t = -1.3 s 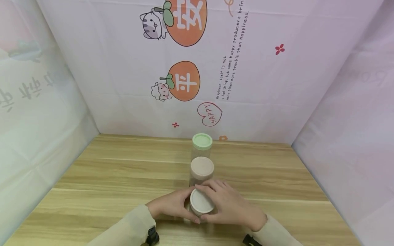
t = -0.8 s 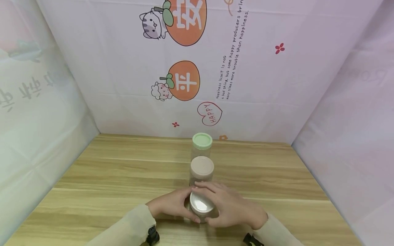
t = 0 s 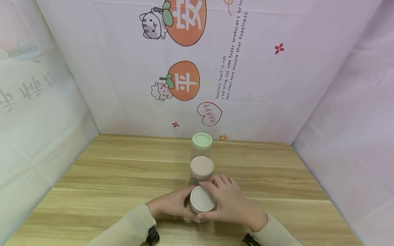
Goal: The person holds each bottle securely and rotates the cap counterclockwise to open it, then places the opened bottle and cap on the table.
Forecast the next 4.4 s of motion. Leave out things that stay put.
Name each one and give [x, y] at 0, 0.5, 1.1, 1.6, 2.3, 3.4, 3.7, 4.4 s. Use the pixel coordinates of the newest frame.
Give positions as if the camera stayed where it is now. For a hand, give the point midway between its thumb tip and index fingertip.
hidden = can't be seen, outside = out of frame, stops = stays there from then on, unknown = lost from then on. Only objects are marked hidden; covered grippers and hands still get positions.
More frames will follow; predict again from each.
off-white screw cap: [203, 199] [203, 199] [203, 201] [203, 200] [206, 196] [228, 194] [232, 199] [233, 208]
right hand: [203, 199] [202, 199] [201, 202] [199, 203] [202, 197] [225, 194] [232, 197] [234, 208]

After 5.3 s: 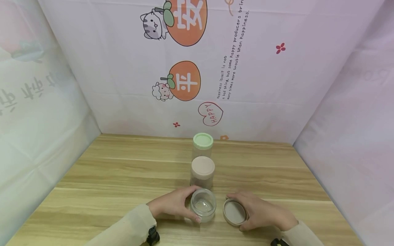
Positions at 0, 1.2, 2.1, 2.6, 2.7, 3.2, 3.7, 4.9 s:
left hand: [207, 205] [194, 177] [199, 173] [201, 172] stops
right hand: [237, 211] [235, 209] [235, 202] [233, 190] [232, 188] [221, 172] [206, 165] [203, 166]

